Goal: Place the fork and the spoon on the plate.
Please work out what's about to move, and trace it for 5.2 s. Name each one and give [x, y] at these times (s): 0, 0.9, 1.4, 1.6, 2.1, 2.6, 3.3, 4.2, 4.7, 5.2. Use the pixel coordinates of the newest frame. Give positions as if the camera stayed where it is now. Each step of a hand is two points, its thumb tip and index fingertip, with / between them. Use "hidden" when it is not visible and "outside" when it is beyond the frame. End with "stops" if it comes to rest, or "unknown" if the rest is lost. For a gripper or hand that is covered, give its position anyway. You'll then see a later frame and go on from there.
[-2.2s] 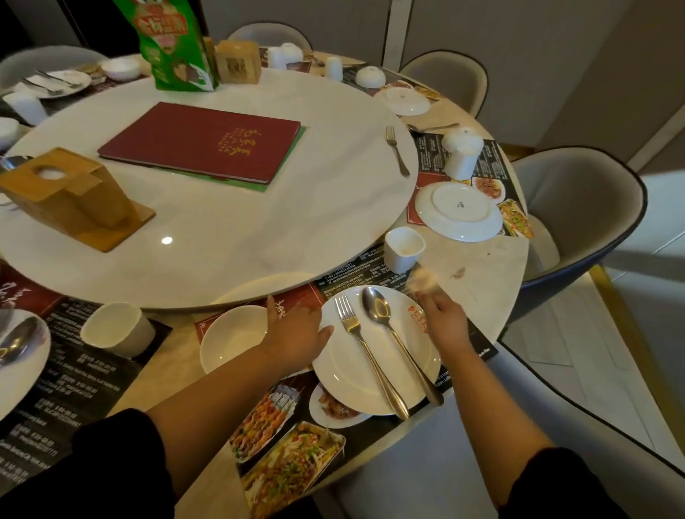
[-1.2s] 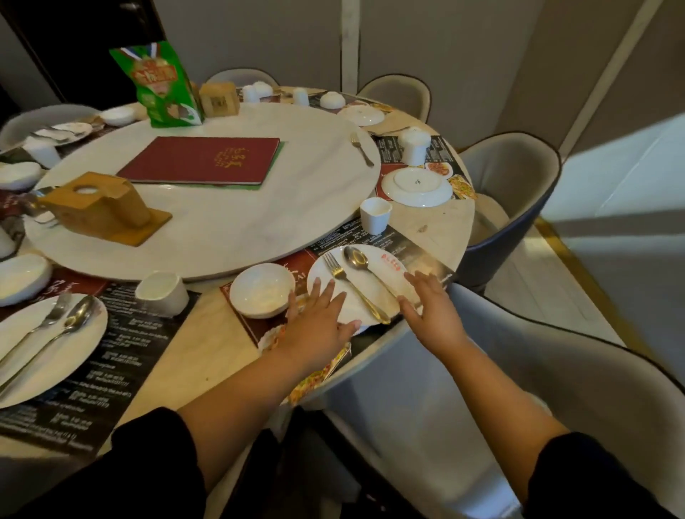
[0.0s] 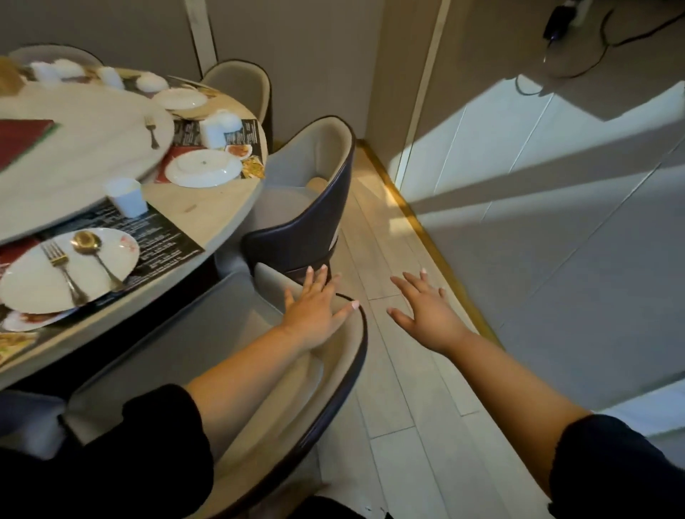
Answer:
white plate with red logo: [203, 168] [203, 168] [203, 168] [203, 168] [207, 174] [207, 173] [202, 141] [216, 174] [218, 173] [222, 174]
left hand: [355, 299]/[339, 271] [324, 161]/[299, 153] [262, 151]/[233, 154] [208, 149]/[188, 164] [172, 166]/[170, 181] [170, 167]/[178, 179] [167, 134]/[167, 147] [173, 139]/[179, 164] [184, 139]/[177, 171] [197, 131]/[177, 140]
right hand: [389, 305]/[392, 272] [341, 169]/[331, 153] [268, 147]/[252, 136] [232, 152]/[218, 142] [211, 156]/[195, 153] [213, 156]/[195, 151] [224, 128]/[203, 119] [223, 146]/[230, 158] [201, 128]/[190, 115] [199, 126]/[194, 118]

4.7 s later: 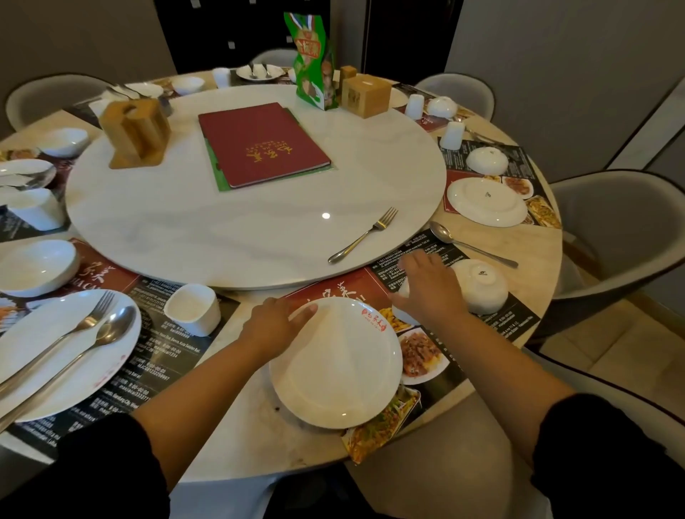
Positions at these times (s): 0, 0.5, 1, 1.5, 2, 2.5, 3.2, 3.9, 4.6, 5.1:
white plate with red logo: [336, 362] [341, 368] [341, 368] [341, 368] [351, 356] [401, 337] [398, 347] [398, 347] [398, 347] [402, 334]
small white cup: [407, 300] [419, 273] [437, 244] stops
small white bowl: [481, 286] [481, 286] [481, 286] [481, 286] [481, 286] [481, 286] [476, 283] [482, 284] [432, 270] [320, 304]
left hand: [321, 300]/[305, 310] [370, 293]/[353, 275] [413, 308]/[405, 282] [380, 272]/[373, 259] [320, 307]/[317, 292] [385, 302]/[377, 278] [479, 261]/[473, 266] [459, 272]/[455, 269] [397, 272]/[396, 267] [285, 312]/[283, 306]
right hand: [387, 290]/[399, 261] [402, 278]/[425, 256] [424, 250]/[448, 228] [438, 243]/[450, 231] [393, 320]/[391, 312] [438, 305]/[438, 296] [461, 313]/[475, 255] [511, 257]/[501, 260] [498, 288]/[493, 281] [448, 302]/[441, 292]

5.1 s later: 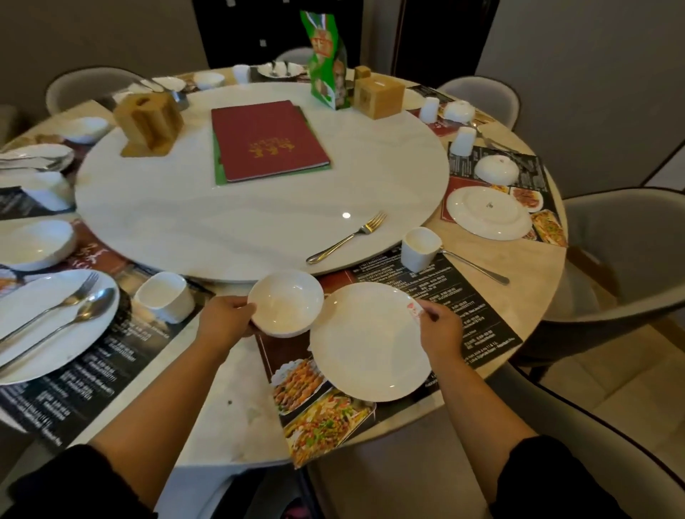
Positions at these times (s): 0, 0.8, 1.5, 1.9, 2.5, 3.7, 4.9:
metal fork: [347, 238] [347, 238] [354, 234] [348, 232] [329, 282] [383, 348] [383, 346]
metal spoon: [469, 263] [469, 263] [461, 258] [481, 250] [399, 320] [412, 329] [412, 329]
left hand: [252, 307]/[252, 301] [256, 287]/[242, 286] [353, 236]/[343, 228] [353, 231]/[348, 231] [338, 274]/[333, 276] [389, 344]/[382, 346] outside/[466, 441]
right hand: [423, 313]/[419, 302] [435, 298]/[432, 295] [471, 258]/[469, 264] [488, 257]/[486, 261] [405, 329]/[403, 328] [451, 341]/[449, 330] [515, 511]/[533, 459]

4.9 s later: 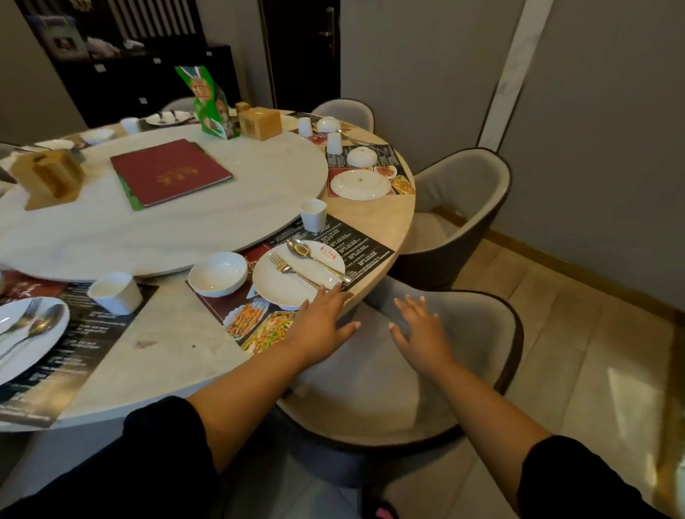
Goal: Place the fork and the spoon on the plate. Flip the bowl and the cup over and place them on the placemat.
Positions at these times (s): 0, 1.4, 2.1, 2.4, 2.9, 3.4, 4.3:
white plate with red logo: [360, 185] [360, 185] [360, 185] [360, 185] [359, 191] [360, 191] [363, 153]
left hand: [359, 320]/[351, 289] [483, 212]/[456, 199] [433, 177]/[408, 172] [408, 178]/[383, 182] [348, 192]/[352, 196] [345, 185]/[348, 195] [341, 141]/[339, 161]
right hand: [391, 320]/[396, 294] [496, 208]/[489, 187] [433, 176]/[420, 164] [400, 176]/[386, 167] [367, 178]/[355, 171] [371, 172]/[356, 168] [381, 122]/[368, 130]

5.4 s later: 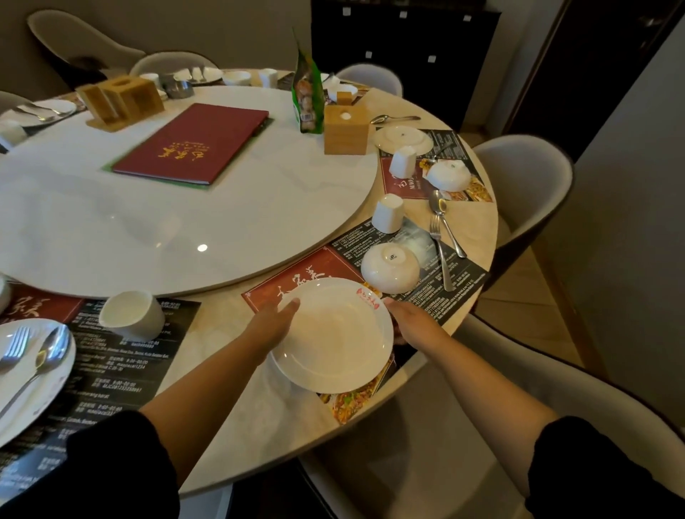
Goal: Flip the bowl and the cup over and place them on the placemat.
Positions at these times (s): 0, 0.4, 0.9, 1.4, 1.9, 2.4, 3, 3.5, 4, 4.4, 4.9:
white plate with red logo: [331, 335] [331, 345] [330, 351] [330, 351] [330, 351] [330, 351] [330, 351] [330, 351] [330, 351] [344, 332] [380, 307]
small white bowl: [390, 268] [387, 266] [387, 260] [390, 252] [390, 255] [391, 255] [391, 255] [391, 255] [374, 237] [291, 254] [278, 291]
left hand: [300, 293]/[288, 298] [315, 269]/[306, 281] [378, 227]/[388, 237] [376, 227]/[380, 236] [376, 231]/[372, 244] [355, 233]/[357, 230] [354, 246]/[361, 238] [361, 236]/[359, 228] [355, 238]/[349, 233] [262, 262]/[259, 249] [248, 296]/[248, 286]
right hand: [386, 300]/[375, 313] [390, 271]/[401, 242] [379, 282]/[394, 238] [422, 221]/[411, 229] [413, 226]/[407, 242] [376, 222]/[387, 198] [386, 210]/[402, 189] [393, 196]/[414, 182] [412, 273]/[421, 263] [387, 298]/[382, 287] [414, 275]/[410, 266]

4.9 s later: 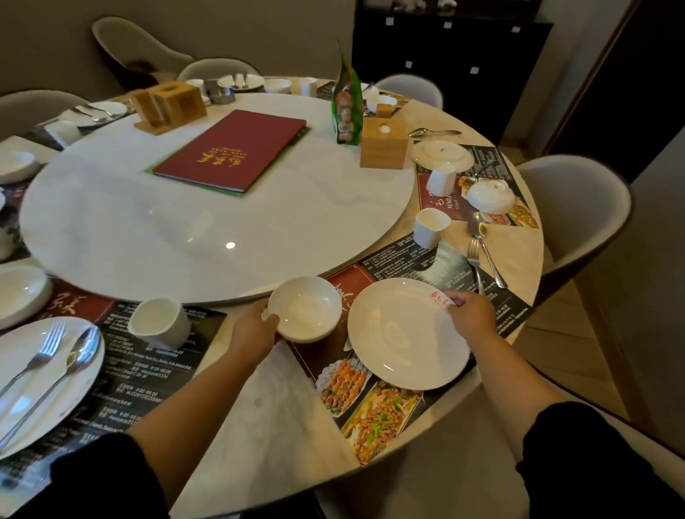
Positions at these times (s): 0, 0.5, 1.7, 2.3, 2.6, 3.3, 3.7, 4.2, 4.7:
metal fork: [476, 266] [476, 266] [476, 266] [473, 281] [479, 263] [405, 335] [410, 338] stops
metal spoon: [486, 249] [486, 249] [484, 252] [507, 273] [510, 282] [415, 307] [419, 315] [425, 319] [425, 319]
left hand: [274, 313]/[275, 301] [282, 317]/[278, 303] [455, 268]/[447, 258] [477, 269]/[466, 268] [484, 249]/[478, 254] [402, 320]/[398, 328] [409, 329]/[402, 335] [412, 333]/[406, 338] [409, 327]/[404, 341]
right hand: [450, 304]/[445, 292] [452, 305]/[446, 291] [495, 255]/[499, 259] [515, 276]/[503, 274] [512, 286]/[509, 279] [430, 316]/[425, 314] [428, 319]/[425, 317] [466, 313]/[461, 310] [470, 320]/[465, 317]

